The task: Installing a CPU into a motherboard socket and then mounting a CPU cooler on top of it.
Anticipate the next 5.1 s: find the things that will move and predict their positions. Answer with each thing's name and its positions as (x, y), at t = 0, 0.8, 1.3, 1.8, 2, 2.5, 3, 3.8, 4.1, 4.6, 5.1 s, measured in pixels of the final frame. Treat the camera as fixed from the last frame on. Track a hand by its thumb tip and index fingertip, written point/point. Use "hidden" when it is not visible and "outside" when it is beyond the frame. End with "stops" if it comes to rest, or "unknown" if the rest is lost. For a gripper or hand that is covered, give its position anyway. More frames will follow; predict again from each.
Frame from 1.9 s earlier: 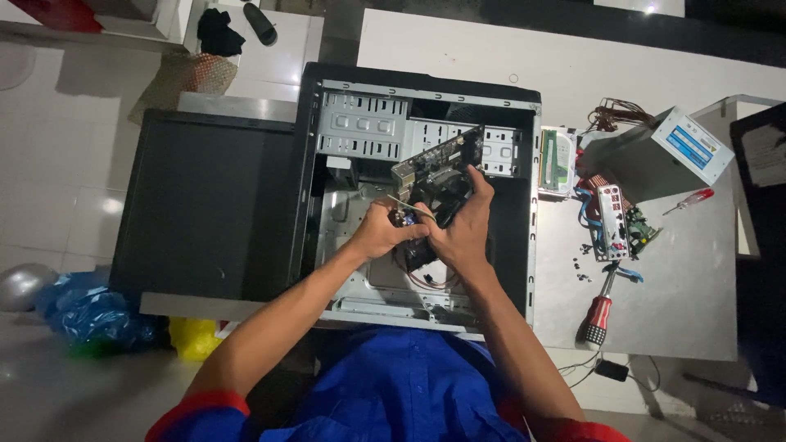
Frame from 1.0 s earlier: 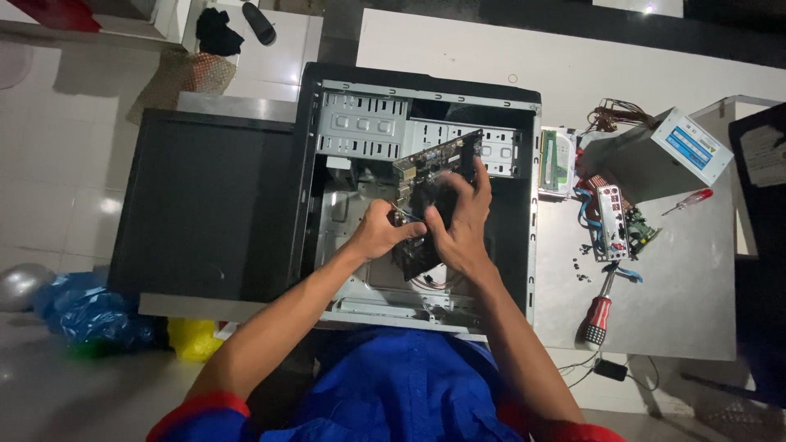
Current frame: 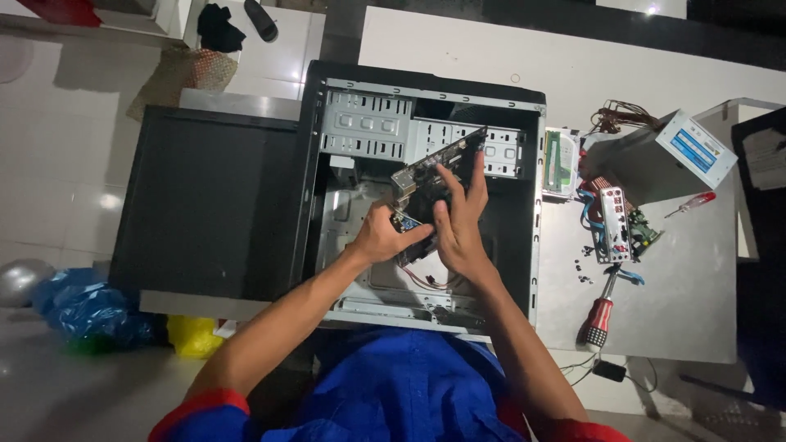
black motherboard with CPU cooler fan: (434, 194) (444, 211) (435, 212) (444, 207) (437, 195) (438, 195) (437, 194) (443, 203) (436, 204) (438, 216) (436, 213)
left hand: (443, 213)/(414, 217) (415, 217)/(378, 235) (407, 209)/(363, 224) (421, 221)/(408, 223) (426, 208)/(419, 203) (419, 211)/(421, 205) (427, 211)/(414, 194) (430, 220)/(416, 205) (412, 218)/(421, 201) (426, 216)/(386, 229) (417, 208)/(370, 219)
right hand: (440, 200)/(436, 166) (484, 209)/(499, 177) (467, 215)/(482, 174) (477, 212)/(510, 174) (470, 203)/(488, 190) (464, 195)/(473, 191) (463, 199)/(472, 185) (459, 204)/(512, 150) (467, 207)/(498, 158) (469, 202)/(490, 184) (486, 186)/(492, 182)

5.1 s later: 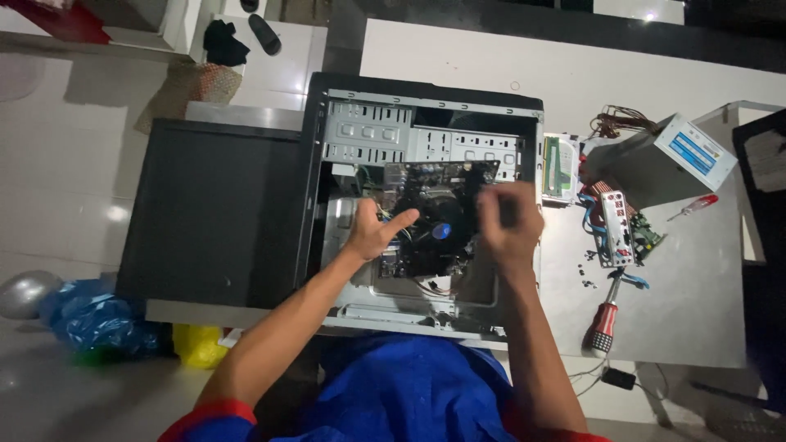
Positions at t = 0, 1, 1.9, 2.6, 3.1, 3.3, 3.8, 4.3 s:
left hand: (418, 214)/(372, 226) (419, 210)/(388, 230) (426, 218)/(399, 230) (431, 212)/(404, 221) (430, 213)/(399, 227) (424, 211)/(395, 227) (433, 235)/(393, 241) (437, 233)/(392, 240)
right hand: (484, 191)/(490, 187) (422, 208)/(423, 203) (418, 214)/(434, 206) (430, 203)/(435, 201) (424, 206)/(435, 208) (422, 213)/(433, 203) (438, 239)/(439, 182) (437, 234)/(440, 187)

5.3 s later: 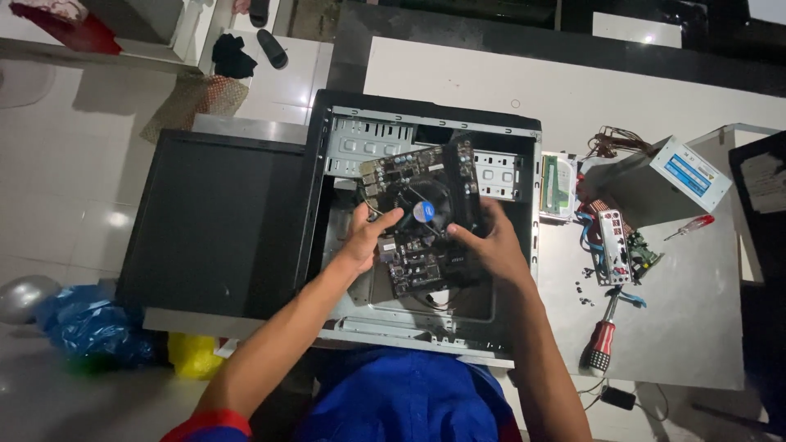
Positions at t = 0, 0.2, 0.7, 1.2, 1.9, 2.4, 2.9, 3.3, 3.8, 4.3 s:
black motherboard with CPU cooler fan: (425, 219) (426, 221) (420, 219) (417, 218) (418, 214) (418, 214) (416, 213) (419, 213) (423, 214) (494, 223)
left hand: (391, 220)/(380, 209) (394, 214)/(380, 206) (389, 203)/(378, 201) (382, 206)/(375, 202) (386, 201)/(373, 201) (386, 200)/(364, 200) (385, 198)/(356, 204) (385, 212)/(375, 200) (394, 205)/(390, 187) (351, 195)/(390, 171)
right hand: (449, 227)/(468, 200) (440, 227)/(457, 217) (461, 221)/(484, 189) (444, 225)/(453, 214) (442, 220)/(460, 217) (442, 220)/(453, 220) (443, 221)/(455, 220) (443, 226)/(459, 205) (444, 230)/(458, 205) (507, 236)/(508, 195)

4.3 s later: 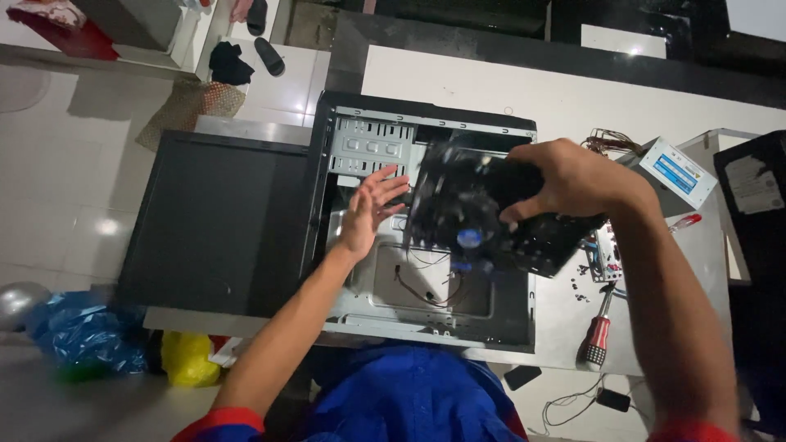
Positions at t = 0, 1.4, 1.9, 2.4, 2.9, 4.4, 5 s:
black motherboard with CPU cooler fan: (497, 211) (451, 242) (450, 175) (447, 190) (441, 198) (432, 183) (434, 185)
left hand: (358, 187)/(394, 166) (419, 229)/(415, 231) (414, 206)/(410, 207) (425, 226)/(414, 214) (419, 236)/(418, 213) (429, 227)/(410, 207) (433, 224)/(400, 232)
right hand: (511, 222)/(510, 184) (433, 222)/(418, 181) (512, 184)/(539, 167) (473, 212)/(481, 194) (470, 217)/(478, 201) (457, 197)/(463, 197) (460, 195)/(477, 205)

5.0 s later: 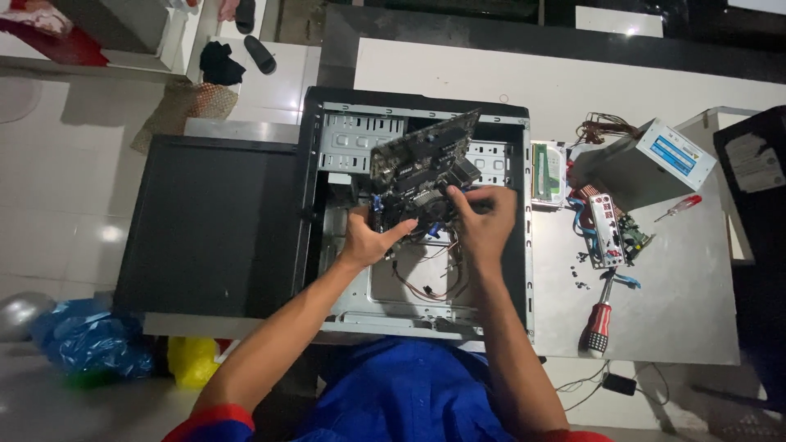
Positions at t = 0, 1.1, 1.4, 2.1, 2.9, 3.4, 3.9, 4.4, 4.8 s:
black motherboard with CPU cooler fan: (424, 180) (424, 193) (424, 193) (408, 179) (419, 175) (418, 172) (418, 173) stops
left hand: (424, 220)/(391, 230) (407, 216)/(404, 206) (391, 216)/(386, 205) (375, 202)/(369, 194) (404, 221)/(394, 186) (402, 218)/(391, 188) (404, 213)/(390, 185) (411, 222)/(399, 189) (410, 216)/(398, 194)
right hand: (450, 190)/(468, 199) (459, 204)/(464, 203) (452, 198)/(457, 197) (456, 226)/(465, 188) (455, 222)/(469, 184) (461, 227)/(476, 188) (462, 221)/(471, 189) (440, 215)/(454, 186) (428, 207)/(453, 197)

